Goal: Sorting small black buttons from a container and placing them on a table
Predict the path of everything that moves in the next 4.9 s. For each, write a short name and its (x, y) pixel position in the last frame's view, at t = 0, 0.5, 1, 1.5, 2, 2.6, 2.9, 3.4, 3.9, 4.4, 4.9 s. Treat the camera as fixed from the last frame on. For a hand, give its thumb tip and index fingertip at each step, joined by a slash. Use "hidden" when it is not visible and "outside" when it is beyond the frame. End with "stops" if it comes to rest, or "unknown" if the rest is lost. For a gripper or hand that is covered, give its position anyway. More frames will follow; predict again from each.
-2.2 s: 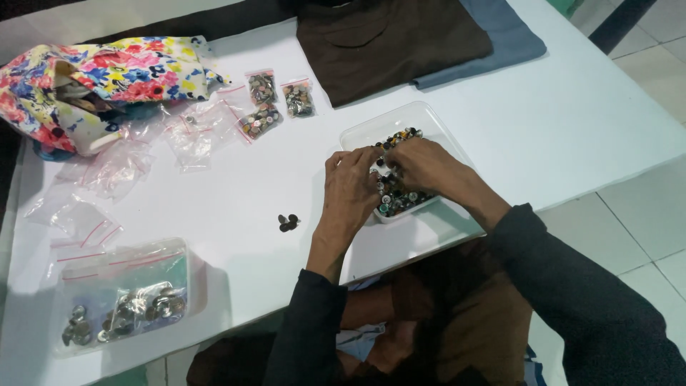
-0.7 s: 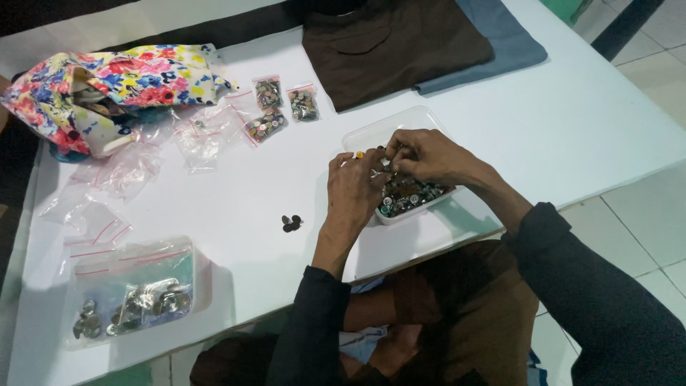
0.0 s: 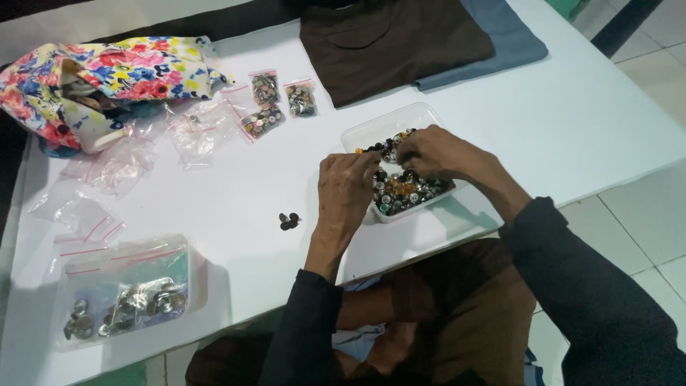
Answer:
small black button: hidden hidden hidden hidden hidden hidden (380, 155) (296, 234) stops
left hand: (371, 167)/(378, 157) (371, 164)/(377, 156) (371, 165)/(377, 158) (373, 165)/(379, 158) (373, 164)/(379, 158) (376, 164)/(381, 158) (368, 165)/(374, 159) (281, 247)/(281, 242) (282, 244)/(271, 230) (287, 246)/(261, 228) (382, 178)/(383, 169)
right hand: (408, 163)/(397, 159) (392, 151)/(381, 150) (393, 152)/(388, 152) (404, 144)/(395, 138) (392, 155)/(390, 153) (393, 156)/(381, 154) (382, 159)/(373, 148) (294, 233)/(291, 233) (297, 234)/(295, 220) (302, 244)/(299, 227) (411, 181)/(398, 170)

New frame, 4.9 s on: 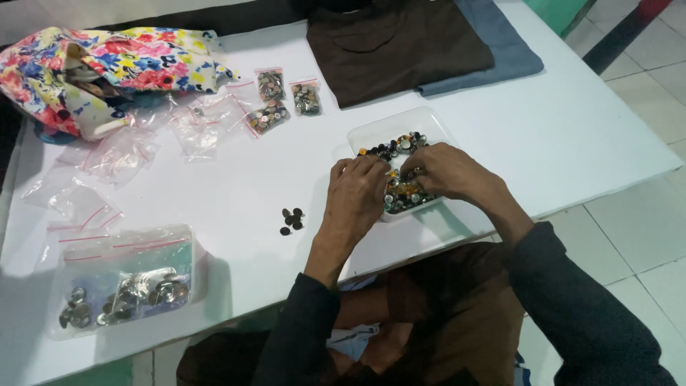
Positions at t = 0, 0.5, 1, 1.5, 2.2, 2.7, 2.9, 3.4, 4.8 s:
right hand: (415, 181)/(403, 170) (406, 159)/(397, 149) (407, 176)/(401, 172) (402, 177)/(400, 168) (400, 172)/(397, 173) (396, 180)/(391, 171) (399, 173)/(391, 168) (413, 177)/(409, 172) (411, 175)/(409, 173)

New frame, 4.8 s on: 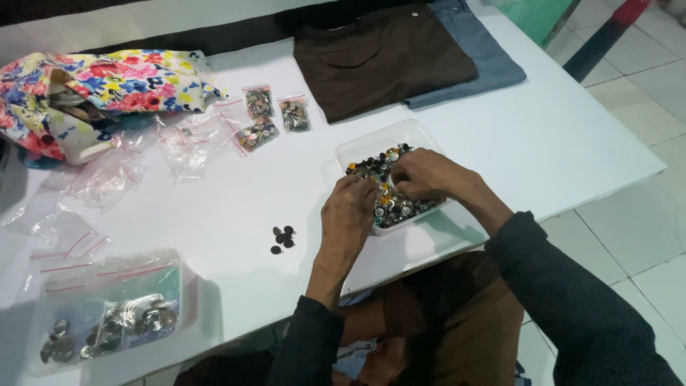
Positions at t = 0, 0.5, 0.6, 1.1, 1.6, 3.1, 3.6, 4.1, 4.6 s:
right hand: (395, 188)/(393, 186) (396, 200)/(384, 187) (392, 192)/(383, 186) (396, 195)/(384, 183) (389, 199)/(383, 191) (399, 174)/(390, 163) (396, 174)/(382, 169) (387, 177)/(377, 166) (393, 180)/(381, 167)

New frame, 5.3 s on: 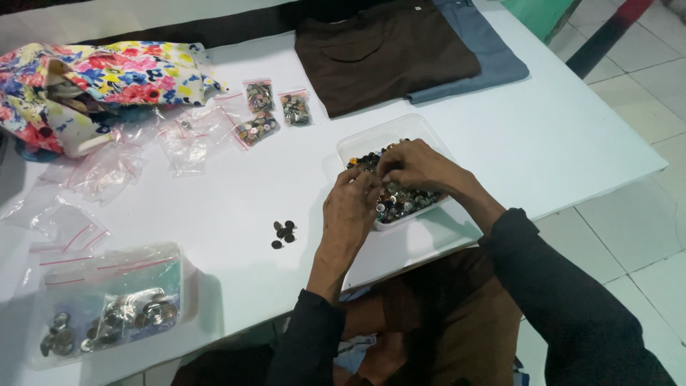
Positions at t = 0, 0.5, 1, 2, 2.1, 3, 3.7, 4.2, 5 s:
small clear zip bag with red seal: (188, 155) (188, 155) (188, 155) (188, 155) (188, 155) (188, 155) (188, 155) (188, 147) (182, 173)
left hand: (378, 191)/(378, 187) (378, 190)/(378, 187) (378, 185)/(380, 183) (277, 258)/(264, 246) (274, 259)/(258, 245) (280, 248)/(272, 227) (240, 239)/(232, 216) (240, 236)/(231, 223) (238, 228)/(223, 211)
right hand: (382, 178)/(377, 175) (413, 177)/(400, 173) (395, 176)/(389, 171) (291, 252)/(290, 242) (291, 256)/(293, 238) (289, 247)/(286, 217) (191, 187)/(186, 176) (207, 168)/(202, 161) (173, 145)/(173, 144)

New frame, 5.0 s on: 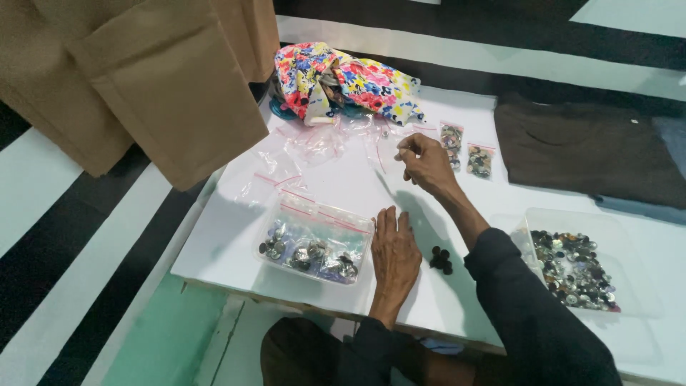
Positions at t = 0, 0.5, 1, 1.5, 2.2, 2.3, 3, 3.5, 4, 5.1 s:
small clear zip bag with red seal: (392, 172) (463, 203) (514, 238) (493, 245) (489, 240) (491, 241) (485, 258) (433, 237) (437, 243) (441, 246)
small black button: (454, 272) (454, 272) (454, 272) (454, 272) (454, 272) (454, 272) (454, 272) (454, 272) (453, 270) (458, 229)
left hand: (409, 234)/(405, 215) (456, 219)/(427, 197) (513, 253)/(508, 245) (506, 251)/(499, 252) (480, 241)/(478, 232) (486, 245)/(485, 235) (477, 261)/(480, 256) (423, 237)/(424, 236) (431, 240)/(434, 238) (435, 245)/(439, 244)
right hand: (402, 150)/(399, 148) (503, 197)/(487, 196) (558, 214)/(539, 208) (504, 239)/(502, 228) (508, 252)/(481, 241) (510, 250)/(487, 241) (503, 265)/(495, 265) (472, 266)/(467, 248) (454, 276)/(451, 264) (454, 235)/(451, 221)

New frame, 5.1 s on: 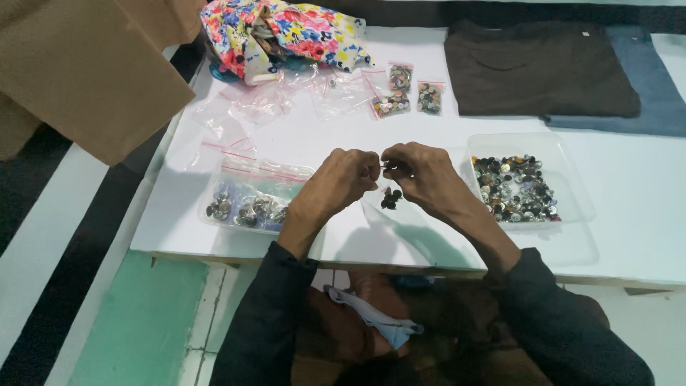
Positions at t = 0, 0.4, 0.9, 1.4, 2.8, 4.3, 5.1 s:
small clear zip bag with red seal: (375, 184) (364, 186) (372, 191) (373, 189) (362, 191) (369, 194) (357, 189)
small black button: (398, 194) (398, 194) (393, 198) (378, 202) hidden hidden hidden
small black button: hidden hidden hidden (384, 202) (384, 202) (379, 175) hidden
left hand: (371, 185)/(374, 183) (356, 184)/(360, 180) (363, 186)/(369, 185) (365, 185)/(369, 183) (351, 184)/(356, 183) (361, 187)/(365, 185) (350, 186)/(350, 182)
right hand: (388, 172)/(382, 159) (404, 174)/(396, 168) (402, 199)/(390, 193) (402, 175)/(395, 165) (403, 202)/(395, 197) (386, 175)/(381, 169) (381, 211)/(377, 204)

